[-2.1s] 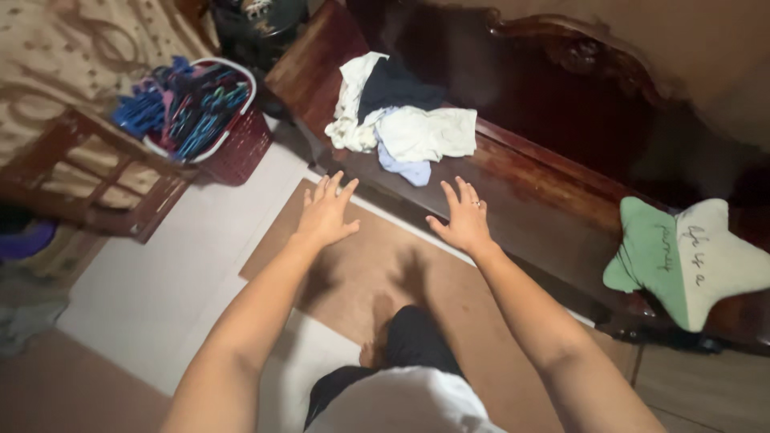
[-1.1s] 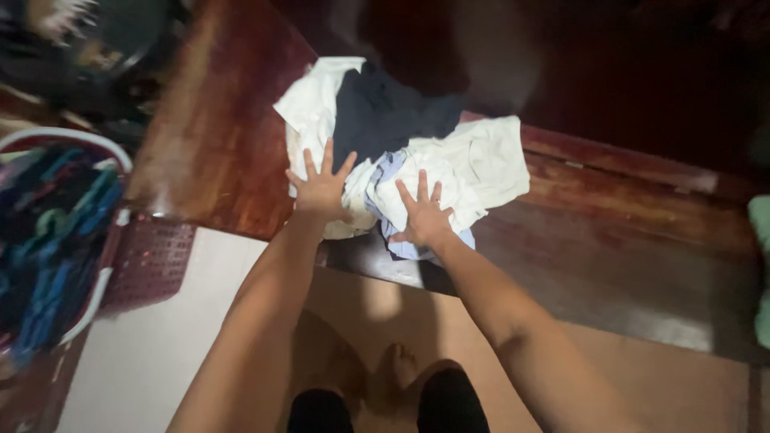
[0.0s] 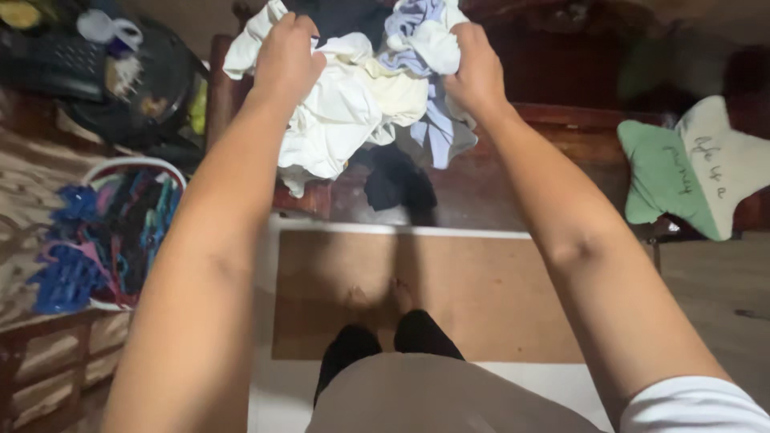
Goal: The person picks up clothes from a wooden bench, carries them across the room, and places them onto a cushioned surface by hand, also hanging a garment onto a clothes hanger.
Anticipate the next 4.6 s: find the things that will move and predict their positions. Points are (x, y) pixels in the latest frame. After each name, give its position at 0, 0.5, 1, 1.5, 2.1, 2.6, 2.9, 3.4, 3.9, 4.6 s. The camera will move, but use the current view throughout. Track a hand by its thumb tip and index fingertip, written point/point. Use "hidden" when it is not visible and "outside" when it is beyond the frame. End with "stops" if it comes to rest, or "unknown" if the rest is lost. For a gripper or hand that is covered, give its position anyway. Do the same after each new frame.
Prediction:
bundle of white, lavender and dark clothes: (359, 87) (393, 46) (475, 130) (573, 237) outside outside outside outside outside outside
right hand: (450, 65)/(453, 33) (510, 16)/outside (579, 131)/(593, 104) (666, 275)/(691, 257) outside outside outside outside outside outside

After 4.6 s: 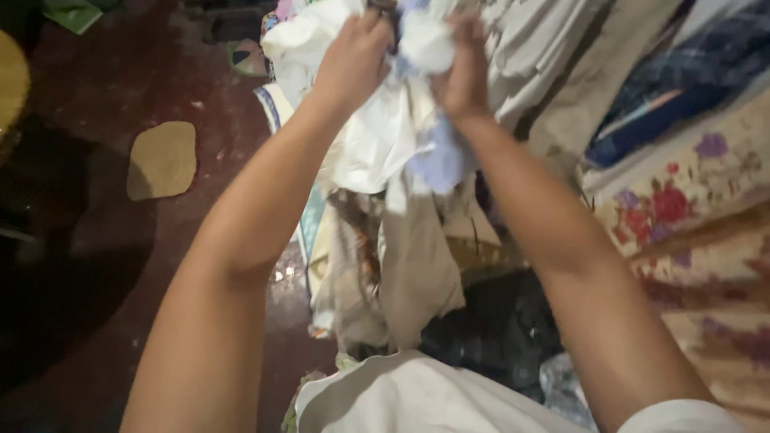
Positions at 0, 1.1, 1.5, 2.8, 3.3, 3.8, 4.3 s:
bundle of white, lavender and dark clothes: (387, 138) (378, 157) (377, 181) (374, 96) (375, 92) (376, 82) (368, 85)
left hand: (381, 66)/(385, 49) (380, 188)/(380, 137) (351, 267)/(377, 223) (369, 93)/(367, 85) (368, 97)/(366, 81) (370, 131)/(364, 95) (358, 198)/(341, 163)
right hand: (430, 53)/(446, 19) (390, 200)/(388, 137) (412, 265)/(382, 220) (404, 90)/(400, 83) (403, 89)/(400, 79) (384, 159)/(376, 124) (372, 191)/(368, 157)

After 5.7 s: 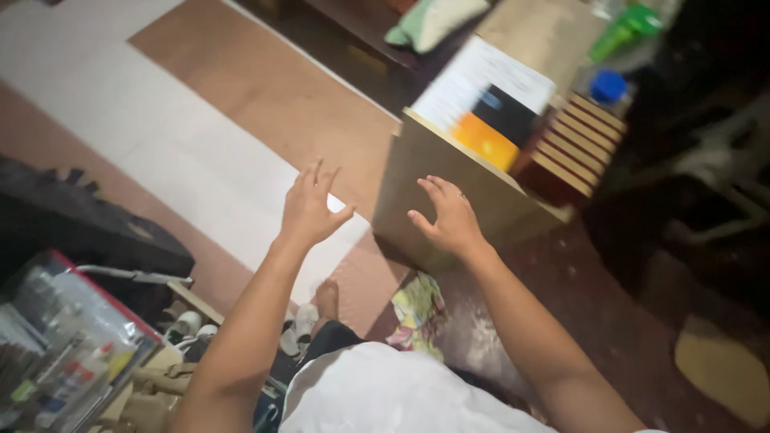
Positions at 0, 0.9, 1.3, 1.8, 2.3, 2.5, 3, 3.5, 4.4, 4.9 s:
left hand: (354, 209)/(338, 166) (205, 55)/(185, 18) outside outside outside outside outside outside outside outside
right hand: (412, 215)/(422, 181) (273, 36)/(278, 11) outside outside outside outside outside outside outside outside

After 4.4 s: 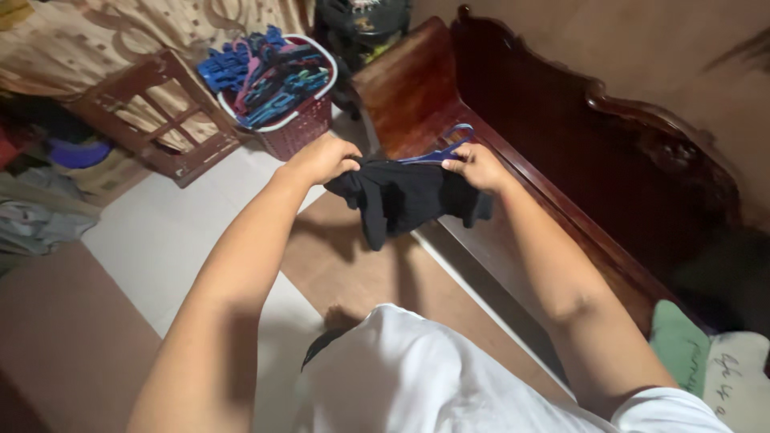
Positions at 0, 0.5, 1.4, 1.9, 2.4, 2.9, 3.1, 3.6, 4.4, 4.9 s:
small black garment: (403, 196) (356, 186) (288, 208) (255, 185) (252, 127) (253, 98) (244, 101) (257, 72) (428, 215) outside
dark blue plastic hanger: (436, 155) (395, 152) (341, 113) (309, 110) (269, 59) (269, 58) (271, 63) hidden hidden hidden
left hand: (355, 166)/(358, 157) (302, 160)/(300, 153) (302, 148)/(301, 150) (267, 126)/(268, 110) (257, 79)/(250, 80) (248, 74)/(249, 78) (243, 76)/(243, 80) (271, 28)/(273, 30) (420, 192)/(430, 189) outside
right hand: (444, 166)/(442, 165) (420, 164)/(420, 163) (363, 133)/(364, 138) (334, 108)/(322, 95) (266, 28)/(264, 25) (284, 50)/(284, 47) (293, 59)/(286, 53) (293, 77)/(286, 53) (444, 228)/(454, 219) outside

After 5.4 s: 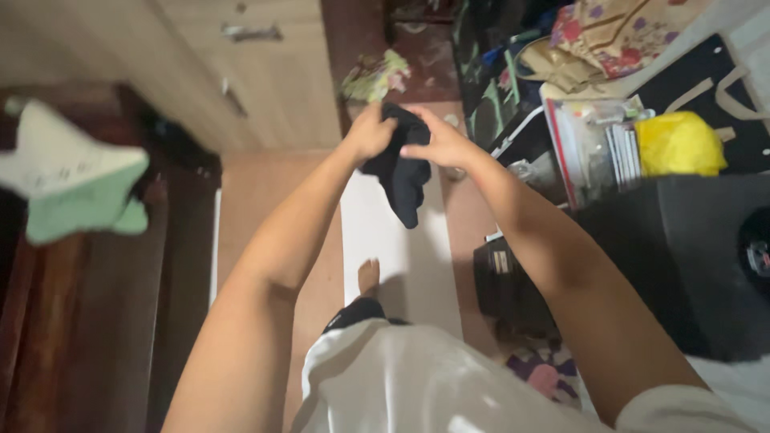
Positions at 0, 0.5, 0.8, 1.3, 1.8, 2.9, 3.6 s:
small black garment: (401, 162) outside outside outside outside outside outside
left hand: (391, 122)/(382, 110) (447, 15)/outside outside outside outside outside outside
right hand: (408, 145)/(405, 120) outside outside outside outside outside outside

